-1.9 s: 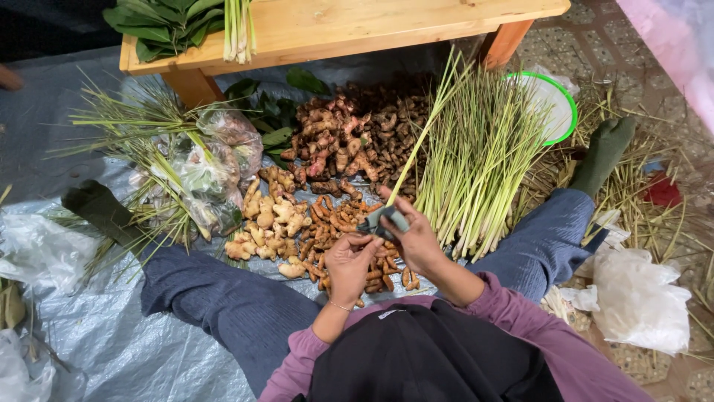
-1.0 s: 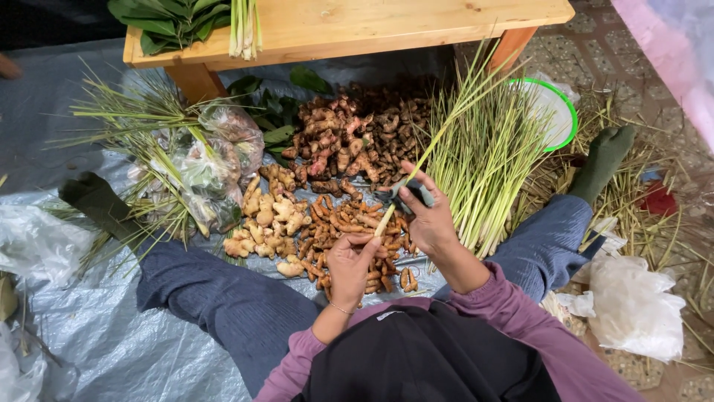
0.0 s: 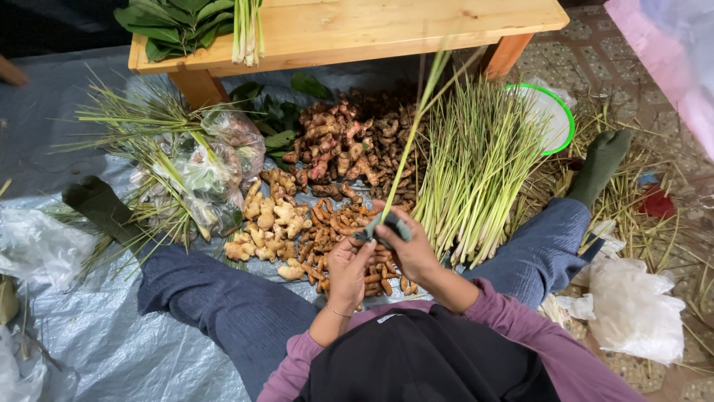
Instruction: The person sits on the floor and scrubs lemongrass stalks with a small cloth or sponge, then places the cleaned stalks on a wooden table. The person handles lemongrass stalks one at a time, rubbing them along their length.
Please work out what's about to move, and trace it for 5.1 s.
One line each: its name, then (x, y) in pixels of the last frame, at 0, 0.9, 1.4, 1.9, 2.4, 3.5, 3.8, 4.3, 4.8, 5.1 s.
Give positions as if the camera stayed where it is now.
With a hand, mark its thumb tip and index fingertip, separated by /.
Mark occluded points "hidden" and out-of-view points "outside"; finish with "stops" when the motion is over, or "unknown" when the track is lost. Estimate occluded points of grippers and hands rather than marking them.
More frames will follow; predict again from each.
lemongrass stalk: (406, 154) (391, 177) (382, 180) (392, 186) (399, 206) (378, 184) (385, 193) (404, 195) (385, 191) (377, 181)
small grey-green scrubbing cloth: (385, 228) (380, 229) (367, 226) (387, 198) (421, 157) (373, 203) (390, 182) (433, 143) (427, 160) (369, 225)
left hand: (374, 240)/(373, 242) (372, 242)/(379, 249) (369, 243)/(372, 242) (374, 250)/(377, 250) (372, 265)/(373, 263) (369, 252)/(368, 249) (372, 257)/(370, 255) (374, 259)/(373, 256) (365, 249)/(372, 247) (365, 246)/(375, 245)
right hand: (370, 231)/(373, 202) (366, 230)/(370, 205) (370, 219)/(365, 205) (382, 186)/(378, 187) (425, 148)/(420, 138) (373, 206)/(373, 190) (391, 179)/(391, 173) (438, 143)/(439, 135) (438, 159)/(428, 150) (371, 216)/(366, 220)

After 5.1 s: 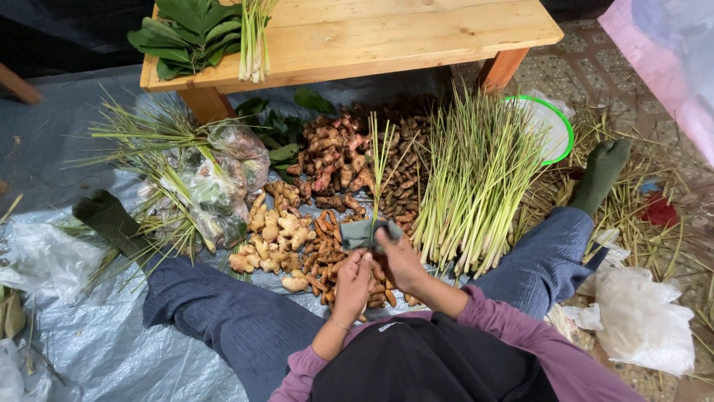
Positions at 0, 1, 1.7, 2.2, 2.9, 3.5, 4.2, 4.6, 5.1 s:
lemongrass stalk: (377, 192) (407, 211) (383, 195) (399, 202) (392, 204) (379, 192) (397, 206) (405, 208) (391, 202)
small grey-green scrubbing cloth: (369, 234) (450, 151) (377, 220) (410, 184) (469, 150) (371, 225) (414, 176) (429, 159) (463, 152)
left hand: (367, 257)/(376, 255) (384, 274)/(393, 279) (369, 257)/(378, 257) (379, 264)/(389, 264) (378, 263)/(380, 265) (374, 257)/(372, 256) (381, 267)/(380, 264) (386, 269)/(382, 275) (380, 265)/(378, 270)
right hand: (372, 226)/(366, 230) (475, 143)/(462, 129) (379, 228)/(373, 203) (412, 179)/(413, 160) (479, 150)/(482, 140) (372, 220)/(371, 217) (413, 165)/(413, 162) (434, 152)/(433, 148) (476, 157)/(468, 154)

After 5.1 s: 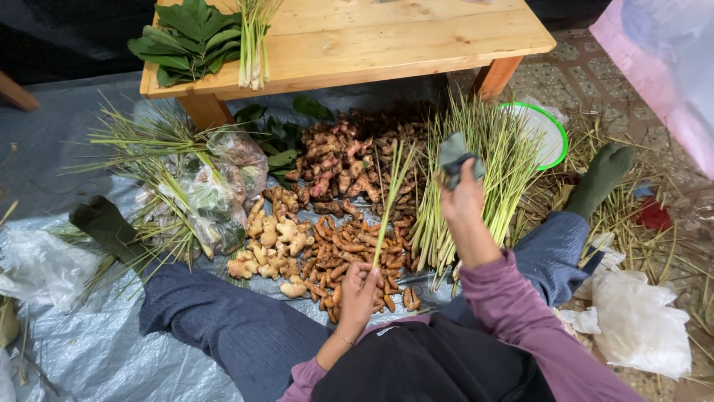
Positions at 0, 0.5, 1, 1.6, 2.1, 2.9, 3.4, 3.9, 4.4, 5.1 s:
lemongrass stalk: (388, 207) (395, 209) (415, 222) (383, 207) (377, 192) (396, 200) (406, 217) (390, 209) (386, 196) (408, 181)
small grey-green scrubbing cloth: (459, 157) (387, 230) (448, 175) (403, 201) (378, 235) (382, 218) (418, 173) (465, 154) (369, 235) (383, 225)
left hand: (378, 270)/(376, 274) (377, 262)/(381, 267) (388, 278)/(387, 285) (371, 262)/(374, 263) (368, 252)/(373, 251) (377, 259)/(380, 259) (385, 269)/(388, 268) (368, 267)/(372, 267) (371, 251)/(374, 251) (378, 259)/(384, 250)
right hand: (471, 162)/(464, 159) (384, 212)/(380, 217) (457, 154)/(441, 157) (428, 186)/(399, 197) (419, 215)/(376, 219) (389, 208)/(382, 201) (432, 168)/(425, 163) (482, 160)/(479, 153) (375, 226)/(374, 220) (395, 208)/(381, 215)

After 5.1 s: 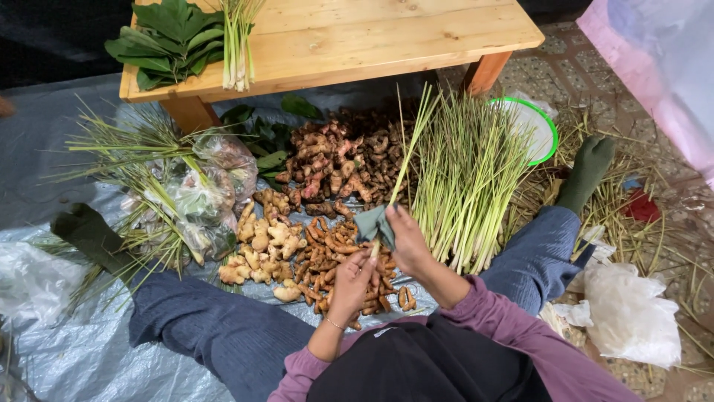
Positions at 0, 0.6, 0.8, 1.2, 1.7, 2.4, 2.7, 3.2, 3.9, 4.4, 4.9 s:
lemongrass stalk: (400, 179) (412, 162) (402, 163) (374, 166) (360, 163) (382, 196) (380, 199) (387, 202) (382, 189) (395, 207) (378, 201)
small grey-green scrubbing cloth: (376, 224) (390, 207) (371, 228) (380, 251) (382, 264) (373, 189) (374, 188) (391, 160) (355, 242) (390, 206) (418, 150)
left hand: (373, 259)/(378, 249) (382, 248)/(388, 251) (373, 243)/(377, 247) (374, 225)/(377, 215) (357, 226)/(367, 227) (366, 260)/(377, 261) (367, 260)/(378, 261) (368, 267)/(378, 269) (361, 255)/(371, 258) (369, 278)/(373, 264) (331, 267)/(337, 255)
right hand: (388, 207)/(374, 214) (413, 186)/(401, 188) (384, 209)/(372, 213) (380, 236)/(373, 239) (383, 246)/(385, 260) (391, 174)/(384, 181) (391, 169)/(384, 178) (414, 142)/(407, 156) (361, 239)/(360, 229) (396, 184)/(387, 187) (443, 141)/(430, 135)

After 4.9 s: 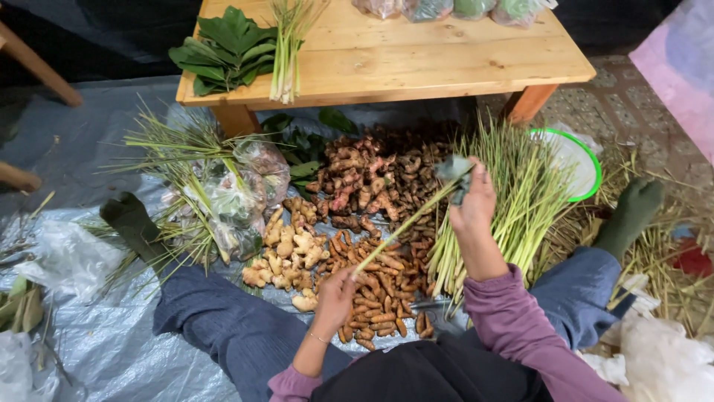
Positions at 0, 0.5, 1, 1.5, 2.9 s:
lemongrass stalk: (411, 221) (303, 43) (287, 44) (298, 53) (298, 53)
small grey-green scrubbing cloth: (455, 174) (430, 225) (429, 250) (424, 267) (519, 276)
left hand: (354, 280)/(361, 269) (292, 119)/(286, 104) (268, 97)/(273, 96) (328, 136)/(332, 131) (483, 287)/(476, 281)
right hand: (482, 168)/(468, 160) (449, 220)/(439, 209) (445, 241)/(434, 234) (432, 249)/(432, 248) (548, 286)/(539, 276)

